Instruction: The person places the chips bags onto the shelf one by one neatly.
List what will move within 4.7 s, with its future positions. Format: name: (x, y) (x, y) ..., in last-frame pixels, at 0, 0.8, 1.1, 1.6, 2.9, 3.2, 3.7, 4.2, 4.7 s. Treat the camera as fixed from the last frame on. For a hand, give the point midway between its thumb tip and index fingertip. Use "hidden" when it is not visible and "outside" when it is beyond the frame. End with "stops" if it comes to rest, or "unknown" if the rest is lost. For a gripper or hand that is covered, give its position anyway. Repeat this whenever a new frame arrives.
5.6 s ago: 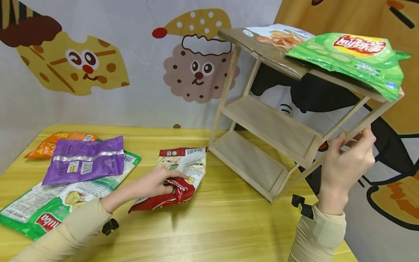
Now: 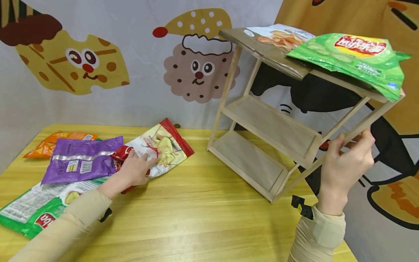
red and white Chuba cassava chips bag: (152, 153) (166, 167) (165, 167) (164, 167) (167, 179) (167, 179) (167, 179) (167, 178) (167, 175)
left hand: (155, 169) (149, 174) (157, 178) (165, 177) (155, 173) (152, 165) (150, 166) (154, 166) (158, 157)

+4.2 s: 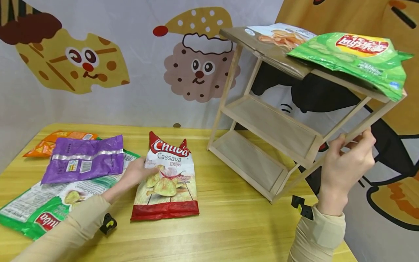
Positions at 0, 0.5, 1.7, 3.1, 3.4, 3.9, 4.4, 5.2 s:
red and white Chuba cassava chips bag: (167, 178) (167, 175) (242, 146) (256, 127) (256, 128) (255, 129) (254, 128) (257, 113)
left hand: (154, 166) (158, 157) (233, 126) (245, 106) (251, 112) (255, 156) (249, 150) (250, 127)

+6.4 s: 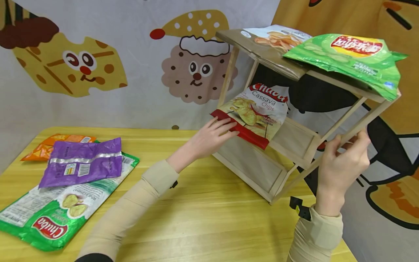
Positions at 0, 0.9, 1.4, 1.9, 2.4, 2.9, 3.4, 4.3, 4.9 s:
purple Krax chips bag: (83, 162) (83, 162) (83, 162) (84, 160) (93, 158) (107, 159) (123, 158) (146, 181) (150, 188)
left hand: (234, 134) (161, 158) unknown

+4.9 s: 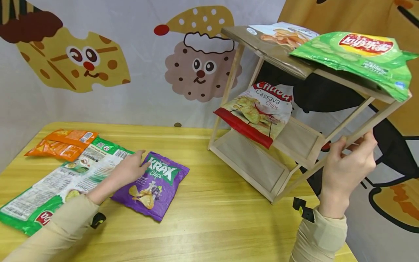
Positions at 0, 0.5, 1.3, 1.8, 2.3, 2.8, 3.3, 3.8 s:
purple Krax chips bag: (152, 186) (153, 186) (161, 178) (180, 158) (210, 150) (243, 140) (261, 145) (282, 147)
left hand: (147, 157) (149, 167) (159, 156) (174, 136) (204, 120) (236, 111) (259, 116) (277, 120)

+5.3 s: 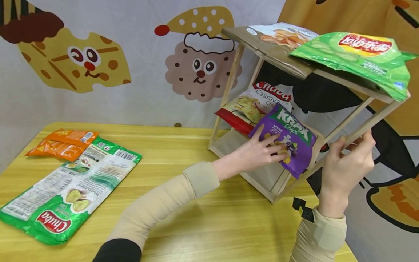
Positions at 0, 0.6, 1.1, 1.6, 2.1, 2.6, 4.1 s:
purple Krax chips bag: (285, 140) (288, 137) (292, 139) (291, 136) (292, 137) (296, 133) (293, 132)
left hand: (283, 154) (282, 147) (281, 139) (286, 137) (284, 127) (292, 124) (163, 170)

